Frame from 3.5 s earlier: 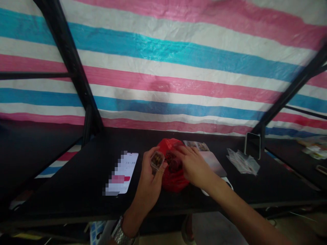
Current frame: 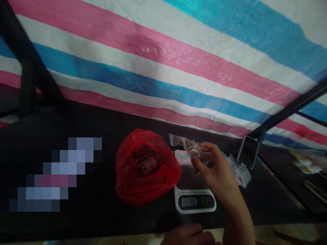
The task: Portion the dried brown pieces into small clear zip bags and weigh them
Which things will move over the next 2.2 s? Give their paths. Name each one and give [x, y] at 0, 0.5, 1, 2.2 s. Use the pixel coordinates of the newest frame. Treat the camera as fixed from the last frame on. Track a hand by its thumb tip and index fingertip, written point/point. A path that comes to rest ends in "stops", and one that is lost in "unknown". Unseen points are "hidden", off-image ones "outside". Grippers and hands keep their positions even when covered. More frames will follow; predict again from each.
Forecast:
small clear zip bag of brown pieces: [194, 151] [165, 160] [173, 159] [185, 165]
right hand: [194, 157]/[197, 147] [163, 159]/[151, 152] [164, 157]/[160, 151] [198, 156]/[196, 159]

